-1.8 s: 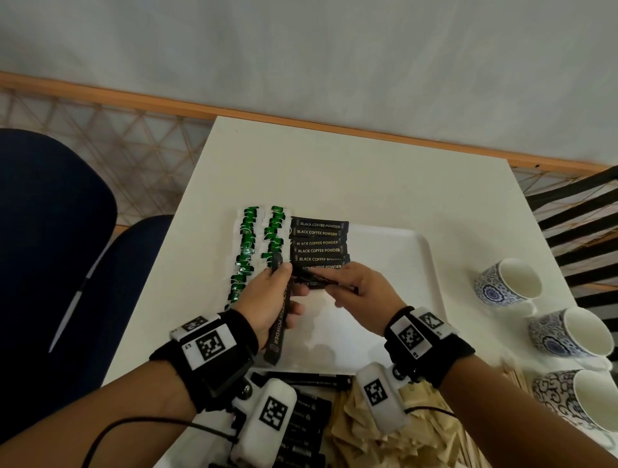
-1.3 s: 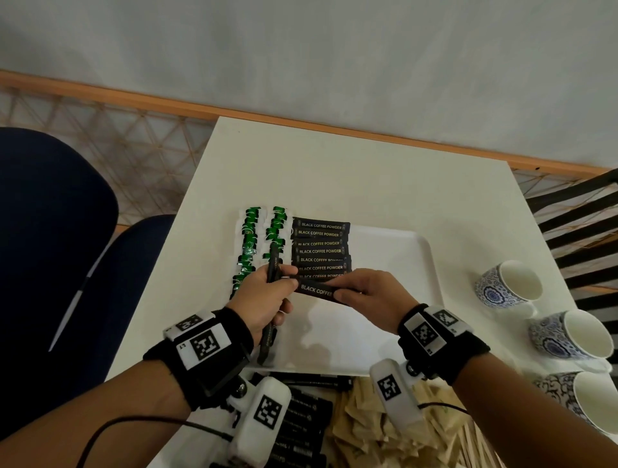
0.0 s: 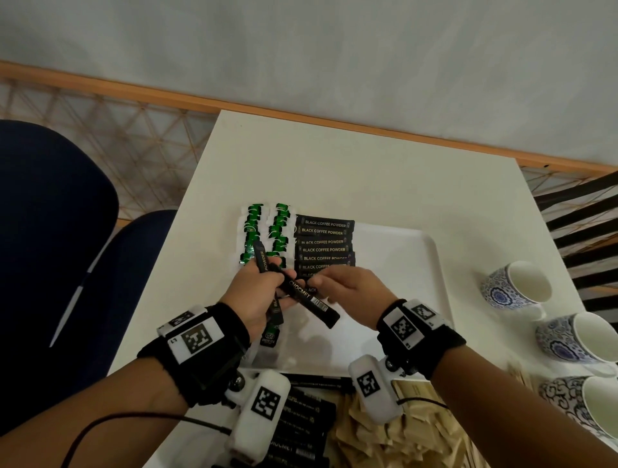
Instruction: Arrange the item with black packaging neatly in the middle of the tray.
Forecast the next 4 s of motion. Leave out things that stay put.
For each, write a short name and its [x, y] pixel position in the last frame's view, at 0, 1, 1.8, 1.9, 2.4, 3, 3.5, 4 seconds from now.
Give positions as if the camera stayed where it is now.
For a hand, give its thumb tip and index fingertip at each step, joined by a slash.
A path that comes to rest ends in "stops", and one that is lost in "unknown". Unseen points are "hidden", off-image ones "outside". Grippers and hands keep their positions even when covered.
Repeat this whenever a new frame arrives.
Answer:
black coffee sachet: [303, 294] [326, 298] [325, 305] stops
black coffee sachet: [267, 280] [260, 284] [292, 275] [299, 271] [311, 280] [329, 282] [332, 294] [330, 299]
left hand: [283, 275]/[285, 260] [265, 254]/[279, 258] [287, 271]/[290, 267] [292, 271]/[296, 265] [291, 288]/[302, 268] [313, 285]/[308, 274] [330, 302]/[345, 296] [338, 305]/[339, 296]
right hand: [313, 277]/[312, 286] [339, 294]/[327, 289] [328, 267]/[321, 275] [324, 263]/[314, 281] [333, 279]/[326, 282] [349, 291]/[345, 287] [340, 292]/[335, 286] [353, 299]/[353, 295]

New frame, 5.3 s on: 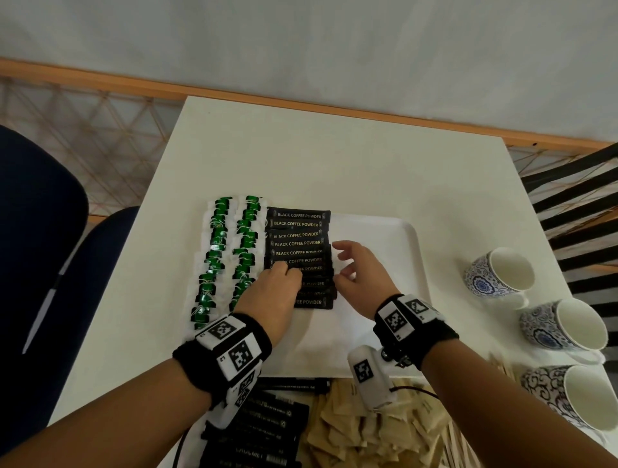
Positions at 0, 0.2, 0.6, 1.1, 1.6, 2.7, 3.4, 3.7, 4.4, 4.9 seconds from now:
bunch of black coffee sachets: [265, 426] [265, 426] [265, 426] outside outside [224, 400] [248, 350] [237, 358] [229, 373] [205, 361]
black coffee sachet: hidden hidden hidden hidden hidden hidden hidden [292, 323] [302, 311] [296, 308]
left hand: [288, 289]/[299, 281] [288, 289]/[299, 282] [298, 361]/[304, 346] outside/[248, 411] outside/[251, 415] [215, 449]/[202, 370] [282, 324]/[287, 323] [281, 319]/[280, 327] [262, 324]/[258, 339] [237, 331]/[236, 337]
right hand: [338, 274]/[332, 245] [336, 273]/[326, 245] [328, 338]/[311, 329] [294, 402]/[284, 377] [265, 409]/[273, 386] [246, 427]/[242, 399] [260, 372]/[263, 358] [286, 339]/[281, 339] [320, 319]/[307, 322] [310, 310]/[303, 305]

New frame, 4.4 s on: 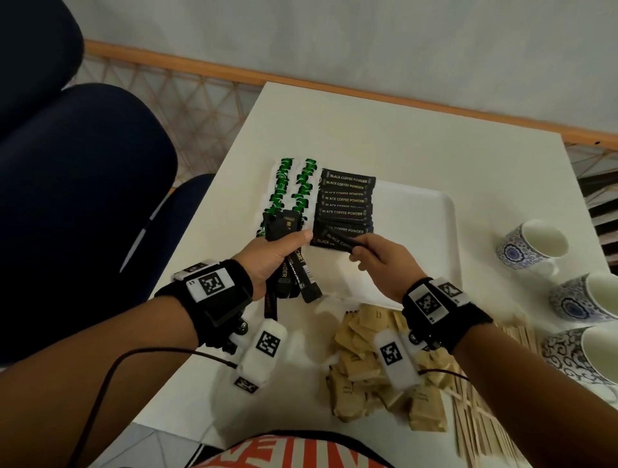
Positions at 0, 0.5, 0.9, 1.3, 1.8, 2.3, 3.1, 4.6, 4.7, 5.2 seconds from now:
bunch of black coffee sachets: [286, 259] [268, 252] [276, 242] [283, 241] [289, 241] [293, 239] [284, 233] [282, 226] [283, 226] [288, 233]
black coffee sachet: hidden hidden [299, 250] [308, 248] [313, 246] [335, 224] [338, 258] [333, 251] stops
black coffee sachet: hidden hidden hidden hidden hidden hidden [299, 243] [322, 218] [330, 224] [334, 239]
left hand: [313, 232]/[307, 249] [292, 241]/[290, 247] [296, 232]/[296, 239] [300, 234]/[303, 238] [306, 235]/[307, 237] [318, 227]/[318, 225] [310, 209]/[305, 223] [306, 190]/[302, 217] [308, 191]/[305, 214] [316, 219]/[313, 219]
right hand: [357, 248]/[346, 250] [348, 248]/[343, 245] [344, 239]/[345, 236] [341, 237]/[345, 233] [336, 233]/[339, 230] [344, 235]/[330, 232] [348, 254]/[342, 250] [342, 243]/[328, 233] [345, 238]/[330, 225] [346, 242]/[337, 237]

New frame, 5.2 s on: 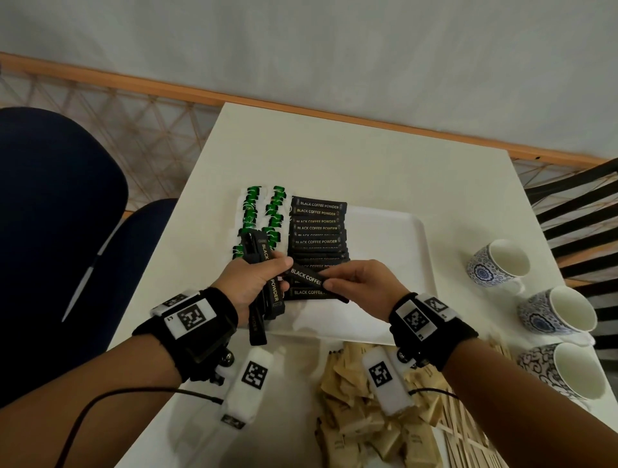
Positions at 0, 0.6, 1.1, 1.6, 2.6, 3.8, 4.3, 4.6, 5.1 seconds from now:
bunch of black coffee sachets: [263, 280] [261, 280] [266, 282] [259, 279] [256, 279] [282, 323] [278, 333] [278, 331] [275, 319]
black coffee sachet: [313, 281] [314, 292] [316, 296] [316, 296] [316, 296] hidden hidden hidden hidden
black coffee sachet: hidden hidden [285, 268] [325, 275] [318, 306] [318, 306] [318, 306] [318, 306] hidden
black coffee sachet: hidden hidden hidden [272, 274] [284, 263] [322, 318] [322, 318] [322, 318] hidden
left hand: [292, 259]/[288, 260] [286, 252]/[283, 268] [288, 269]/[296, 271] [279, 253]/[282, 259] [280, 263]/[283, 268] [312, 311]/[312, 314] [305, 317]/[306, 321] [303, 313]/[304, 317] [299, 302]/[301, 309]
right hand: [325, 281]/[315, 277] [325, 287]/[320, 282] [316, 267]/[314, 269] [342, 281]/[332, 285] [314, 274]/[313, 278] [362, 284]/[345, 261] [350, 286]/[344, 257] [335, 300]/[338, 267] [313, 311]/[309, 306]

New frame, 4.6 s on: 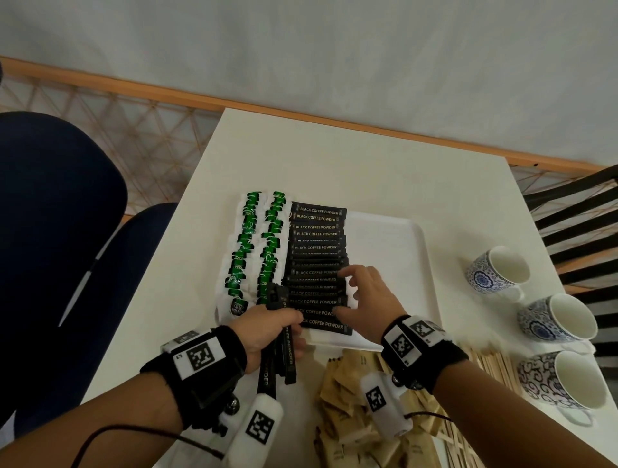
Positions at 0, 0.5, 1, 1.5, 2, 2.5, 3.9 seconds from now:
bunch of black coffee sachets: [277, 338] [274, 326] [273, 309] [254, 296] [247, 295] [255, 306] [258, 306]
black coffee sachet: hidden [290, 334] [306, 300] [309, 322] [309, 323] [309, 323] hidden
black coffee sachet: hidden hidden [282, 308] [277, 276] [278, 273] [292, 279] [308, 321]
left hand: [303, 320]/[303, 324] [299, 308]/[300, 316] [303, 277]/[306, 293] [280, 275]/[288, 273] [279, 271]/[283, 272] [291, 280]/[295, 282] [265, 268]/[277, 269]
right hand: [335, 307]/[338, 273] [312, 318]/[309, 313] [300, 306]/[297, 301] [321, 313]/[313, 310] [312, 309]/[308, 306] [306, 281]/[296, 280] [312, 314]/[312, 313]

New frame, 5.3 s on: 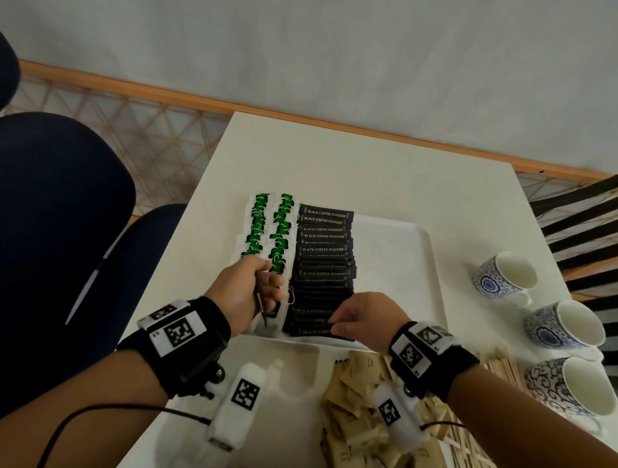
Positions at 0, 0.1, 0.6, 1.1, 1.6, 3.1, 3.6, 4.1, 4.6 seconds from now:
black coffee sachet: [259, 292] [263, 287] [287, 280] [315, 296] [324, 329] hidden hidden hidden hidden
left hand: [265, 262]/[274, 266] [265, 260]/[279, 265] [281, 280]/[290, 269] [299, 293]/[312, 281] [313, 317]/[323, 310] [329, 288]/[336, 270] [335, 288]/[334, 255] [338, 269]/[331, 237] [339, 268]/[334, 239]
right hand: [331, 324]/[327, 321] [326, 330]/[326, 328] [321, 318]/[326, 316] [332, 296]/[322, 292] [335, 331]/[329, 327] [365, 292]/[361, 258] [363, 274]/[359, 244] [358, 258]/[356, 226] [355, 243]/[350, 214]

